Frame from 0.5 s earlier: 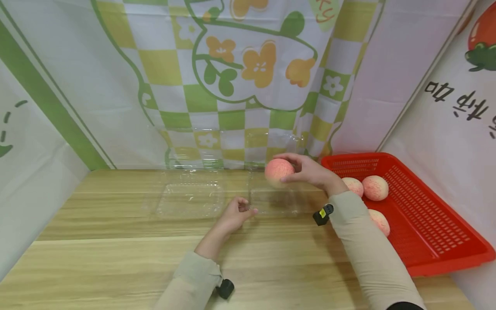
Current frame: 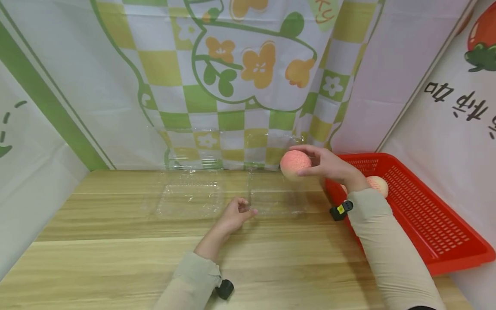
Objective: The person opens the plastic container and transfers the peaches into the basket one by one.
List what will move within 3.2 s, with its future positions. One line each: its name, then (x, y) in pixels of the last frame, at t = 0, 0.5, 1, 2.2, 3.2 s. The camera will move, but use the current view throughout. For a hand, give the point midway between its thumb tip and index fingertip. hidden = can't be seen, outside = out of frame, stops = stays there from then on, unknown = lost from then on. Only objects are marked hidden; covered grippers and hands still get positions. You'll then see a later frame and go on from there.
pink and yellow peach: (295, 164) (321, 163) (351, 163) (393, 194) (391, 212)
right hand: (285, 162) (311, 159) (340, 159) (383, 187) (376, 206)

